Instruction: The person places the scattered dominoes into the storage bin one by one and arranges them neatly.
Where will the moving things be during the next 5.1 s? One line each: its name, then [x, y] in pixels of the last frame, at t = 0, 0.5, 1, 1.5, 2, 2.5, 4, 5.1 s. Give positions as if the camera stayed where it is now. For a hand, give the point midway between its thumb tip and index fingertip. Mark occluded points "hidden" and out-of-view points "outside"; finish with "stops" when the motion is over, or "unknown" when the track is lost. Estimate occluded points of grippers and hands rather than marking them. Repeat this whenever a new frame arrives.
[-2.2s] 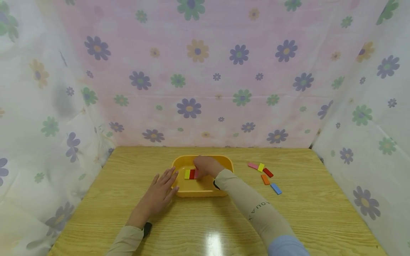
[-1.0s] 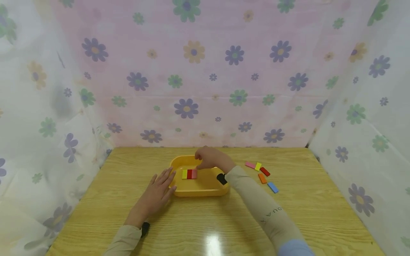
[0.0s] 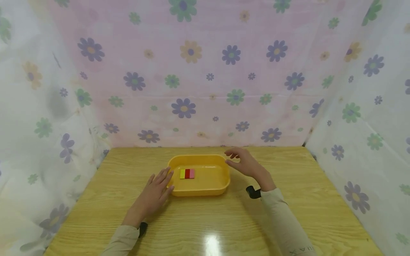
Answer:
blue domino: [270, 186] [270, 186] [270, 186] [270, 186] [271, 186] [268, 187] [263, 188] [245, 194]
right hand: [221, 158] [242, 170] [264, 183] [268, 186] [265, 188] [262, 189] [258, 190] [239, 197]

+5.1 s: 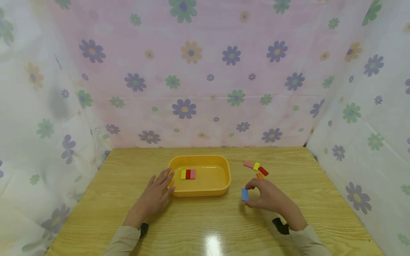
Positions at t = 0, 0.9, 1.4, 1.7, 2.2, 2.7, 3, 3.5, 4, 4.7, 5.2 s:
blue domino: [245, 195] [224, 187] [215, 183] [211, 180] [207, 174] [202, 170] [200, 170] [198, 172] stops
right hand: [240, 197] [220, 190] [211, 186] [206, 183] [202, 177] [198, 173] [196, 173] stops

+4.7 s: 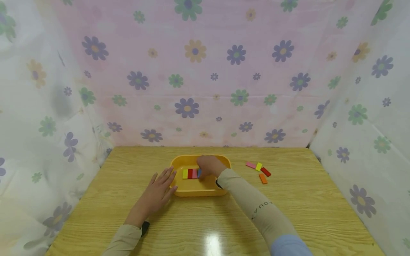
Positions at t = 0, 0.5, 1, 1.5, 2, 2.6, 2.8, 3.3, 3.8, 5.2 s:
orange domino: [263, 178] [263, 178] [263, 178] [263, 178] [263, 178] [263, 178] [263, 178] [263, 178] [263, 178] [254, 187]
right hand: [197, 175] [196, 175] [195, 171] [194, 161] [210, 153] [239, 166] [249, 172] [260, 179] [259, 179] [249, 189]

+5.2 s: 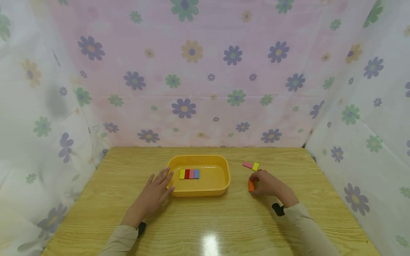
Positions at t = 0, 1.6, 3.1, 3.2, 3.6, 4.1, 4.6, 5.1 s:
orange domino: [251, 186] [234, 178] [206, 170] [206, 170] [202, 170] [204, 172] [201, 173] [201, 173]
right hand: [246, 188] [228, 180] [202, 172] [201, 172] [198, 172] stops

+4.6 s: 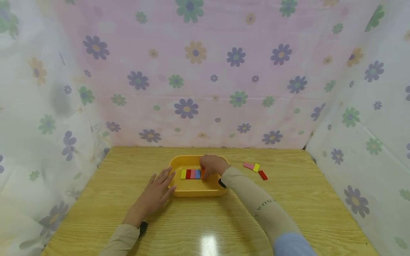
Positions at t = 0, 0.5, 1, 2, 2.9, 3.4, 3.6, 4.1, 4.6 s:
red domino: [263, 175] [263, 175] [263, 175] [263, 175] [263, 175] [264, 176] [265, 175] [263, 177] [254, 178]
right hand: [200, 176] [199, 174] [198, 176] [243, 167] [259, 174] [259, 177] [259, 177] [257, 178] [248, 180]

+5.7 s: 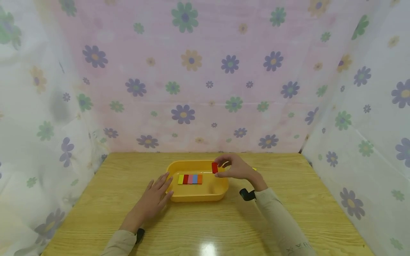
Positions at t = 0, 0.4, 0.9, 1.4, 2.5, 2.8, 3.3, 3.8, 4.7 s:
red domino: [215, 168] [205, 169] [205, 175] [203, 174] [204, 179] stops
right hand: [210, 170] [200, 170] [201, 176] [198, 175] [201, 181] [201, 181] [201, 180] [201, 167] [238, 167]

